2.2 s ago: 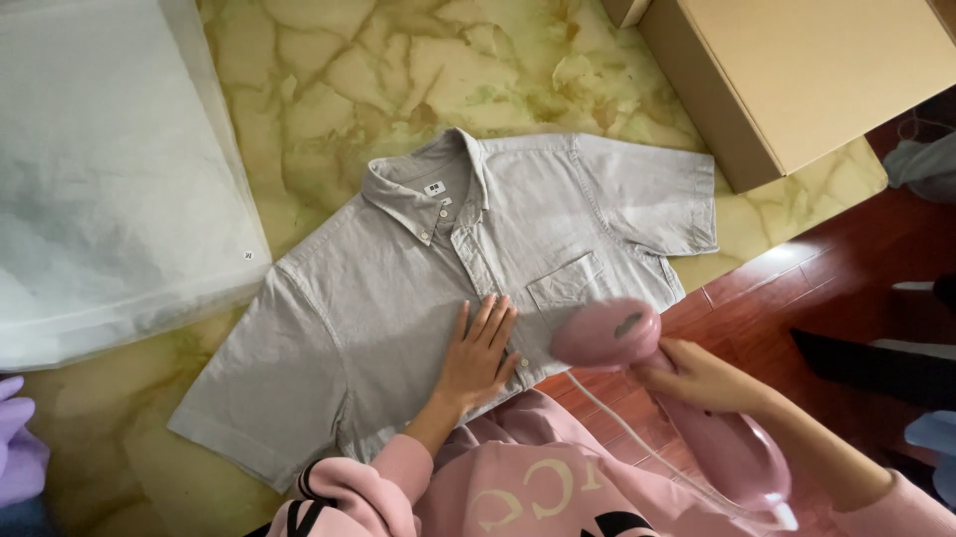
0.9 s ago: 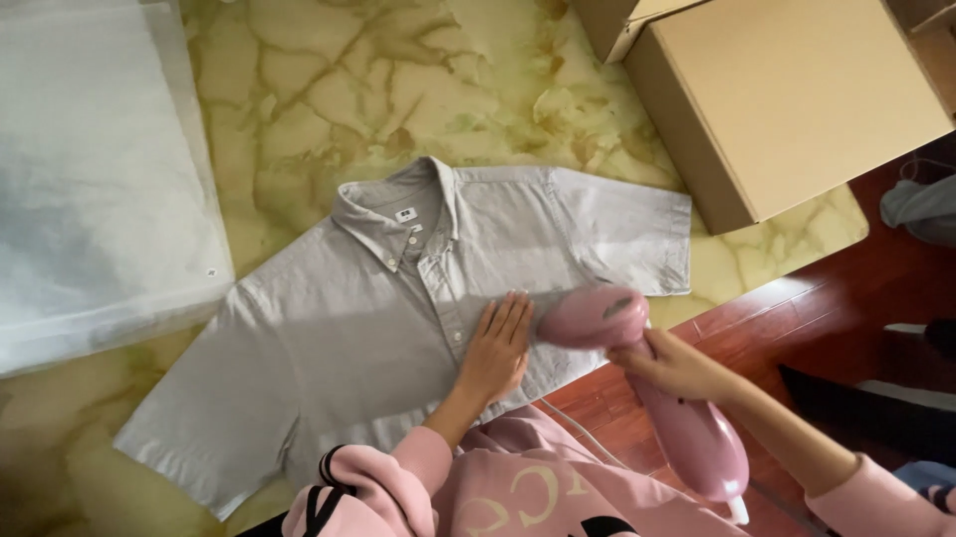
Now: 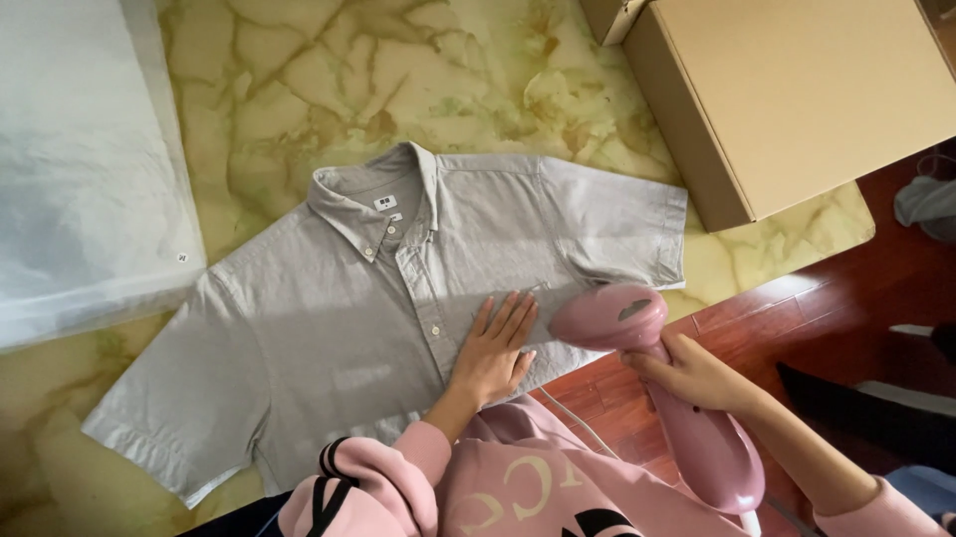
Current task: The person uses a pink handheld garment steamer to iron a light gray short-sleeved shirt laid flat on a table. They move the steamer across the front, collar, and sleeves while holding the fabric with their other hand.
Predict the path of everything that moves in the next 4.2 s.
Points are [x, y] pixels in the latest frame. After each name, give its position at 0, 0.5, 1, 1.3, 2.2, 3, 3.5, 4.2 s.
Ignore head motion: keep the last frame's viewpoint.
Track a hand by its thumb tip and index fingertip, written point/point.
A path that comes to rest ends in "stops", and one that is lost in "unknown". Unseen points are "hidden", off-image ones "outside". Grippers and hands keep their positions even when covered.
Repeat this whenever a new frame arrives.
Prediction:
pink handheld garment steamer: [674, 388] [703, 442] [650, 419] [686, 468] [676, 469] [643, 480] [576, 437] [545, 404]
left hand: [535, 353]/[537, 305] [521, 360]/[524, 315] [478, 369]/[486, 328] [477, 370]/[486, 329] [462, 379]/[478, 345] [458, 376]/[471, 341] [447, 358]/[438, 313] [424, 312]/[409, 271]
right hand: [624, 362]/[642, 381] [656, 391]/[662, 419] [604, 372]/[616, 398] [634, 412]/[644, 440] [621, 420]/[630, 437] [590, 426]/[609, 445] [529, 413]/[543, 433] [497, 373]/[513, 388]

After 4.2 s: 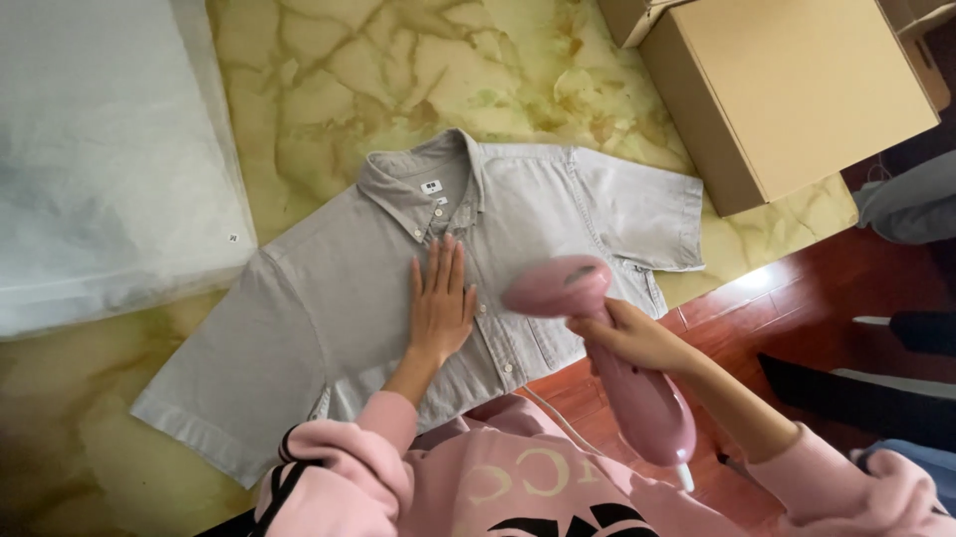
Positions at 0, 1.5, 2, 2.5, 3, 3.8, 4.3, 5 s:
pink handheld garment steamer: [617, 354] [662, 297] [611, 211] [610, 234] [583, 229] [618, 263] [570, 277] [650, 410]
right hand: [570, 327]/[582, 342] [612, 259]/[623, 281] [567, 165]/[578, 188] [566, 186]/[574, 208] [533, 183]/[546, 206] [572, 214]/[580, 239] [527, 229]/[540, 253] [590, 385]/[598, 388]

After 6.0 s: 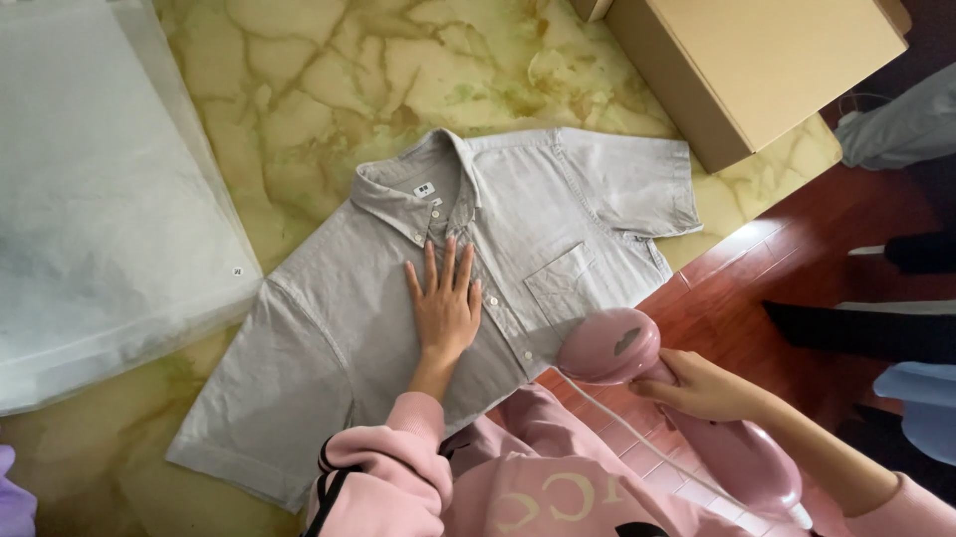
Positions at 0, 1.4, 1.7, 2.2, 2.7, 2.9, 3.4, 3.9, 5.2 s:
pink handheld garment steamer: [696, 409] [732, 317] [779, 359] [784, 340] [755, 339] [776, 352] [722, 330] [722, 351] [614, 291]
left hand: [478, 283]/[472, 246] [587, 327]/[588, 286] [594, 331]/[592, 287] [571, 331]/[558, 287] [567, 331]/[558, 288] [567, 330]/[558, 288] [566, 330]/[557, 287] [562, 331]/[553, 288] [498, 299]/[489, 260]
right hand: [633, 385]/[651, 391] [682, 295]/[696, 318] [725, 329]/[738, 346] [723, 309]/[725, 317] [701, 298]/[703, 307] [722, 306]/[724, 326] [680, 277]/[681, 290] [675, 302]/[679, 321] [622, 226]/[624, 258]

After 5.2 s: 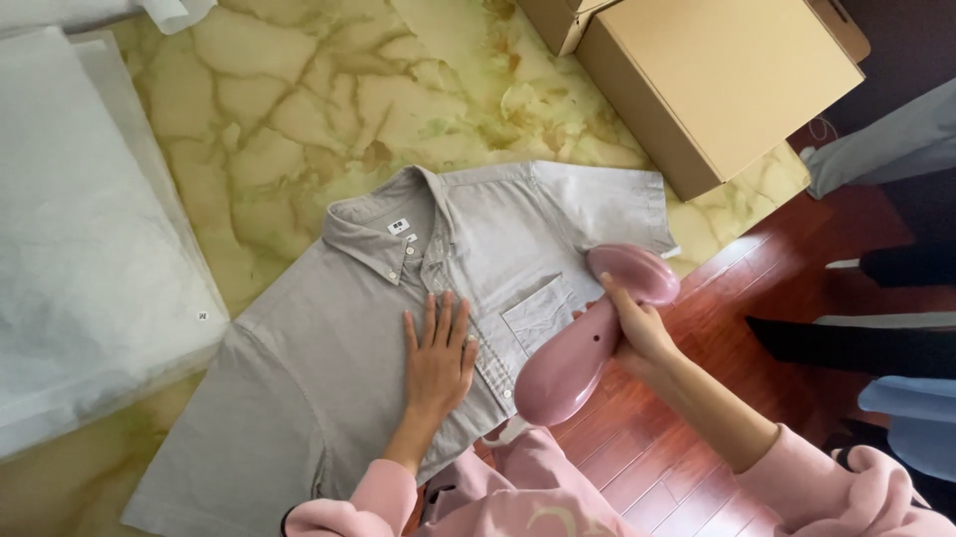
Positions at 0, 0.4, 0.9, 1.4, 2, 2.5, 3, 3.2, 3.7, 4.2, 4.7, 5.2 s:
pink handheld garment steamer: [593, 333] [559, 354] [558, 317] [537, 261] [613, 298] [553, 230] [583, 298] [599, 341] [659, 410] [639, 406] [699, 383] [753, 270]
left hand: [476, 341]/[466, 301] [442, 323]/[431, 285] [420, 317]/[408, 281] [420, 316]/[407, 280] [422, 319]/[406, 280] [420, 317]/[403, 280] [420, 318]/[405, 279] [421, 315]/[404, 278] [421, 320]/[406, 280] [420, 320]/[406, 280] [444, 316]/[426, 277] [556, 272]/[545, 242]
right hand: [598, 269]/[602, 296] [565, 283]/[566, 305] [551, 258]/[552, 282] [523, 201]/[527, 227] [552, 274]/[568, 285] [508, 186]/[522, 205] [521, 262]/[537, 283] [533, 317]/[558, 342] [610, 415]/[628, 420] [585, 394]/[611, 418] [643, 367]/[662, 389] [700, 272]/[729, 284]

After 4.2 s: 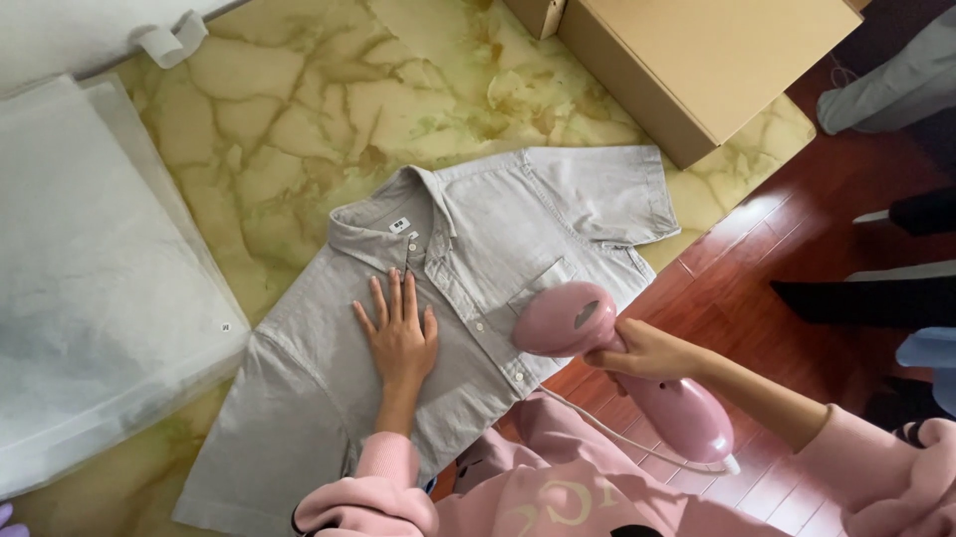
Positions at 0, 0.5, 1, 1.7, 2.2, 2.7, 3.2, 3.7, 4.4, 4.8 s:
pink handheld garment steamer: [639, 371] [701, 344] [743, 227] [758, 171] [736, 160] [762, 160] [686, 141] [736, 151] [664, 132] [686, 136]
left hand: [427, 312]/[408, 275] [448, 306]/[426, 269] [555, 252]/[540, 224] [554, 199]/[532, 172] [543, 200]/[528, 171] [538, 188]/[522, 160] [535, 188]/[522, 158] [533, 190]/[523, 159] [532, 192]/[516, 160] [538, 189]/[526, 159]
right hand: [585, 365]/[613, 386] [644, 335]/[665, 354] [691, 235]/[721, 244] [714, 197]/[736, 195] [694, 190]/[705, 183] [716, 189]/[742, 187] [641, 156]/[664, 160] [691, 177]/[727, 178] [616, 145]/[646, 150] [634, 148]/[663, 152]

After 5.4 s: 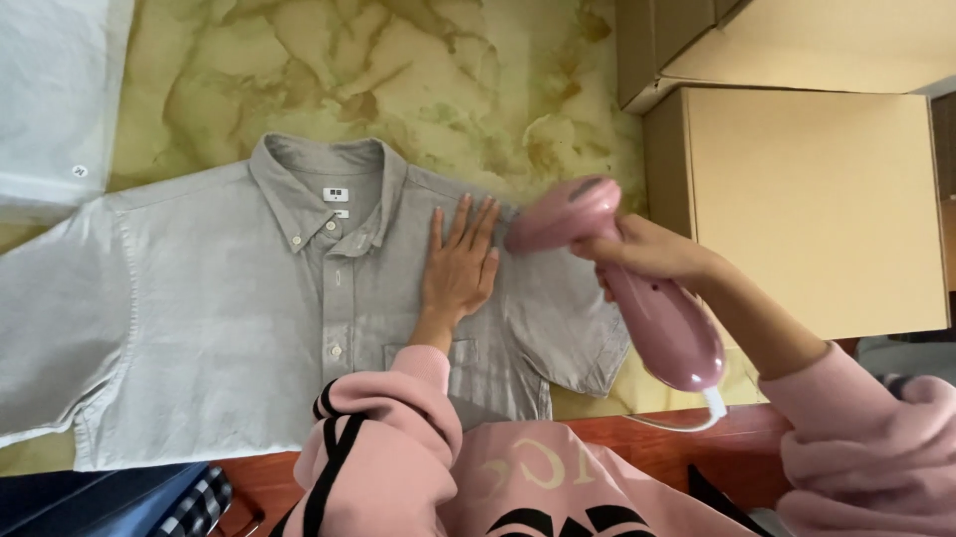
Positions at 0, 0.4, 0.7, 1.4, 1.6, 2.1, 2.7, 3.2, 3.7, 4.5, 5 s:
pink handheld garment steamer: [632, 282] [668, 326] [708, 401] [649, 353] [684, 397] [662, 362] [703, 431] [649, 384] [719, 453] [618, 309] [601, 363]
right hand: [571, 250]/[593, 268] [610, 298]/[638, 326] [653, 367]/[664, 375] [598, 330]/[615, 361] [629, 378]/[639, 393] [605, 344]/[622, 362] [636, 409]/[651, 421] [595, 368]/[616, 390] [662, 444]/[666, 438] [597, 252]/[589, 268] [608, 280]/[589, 298]

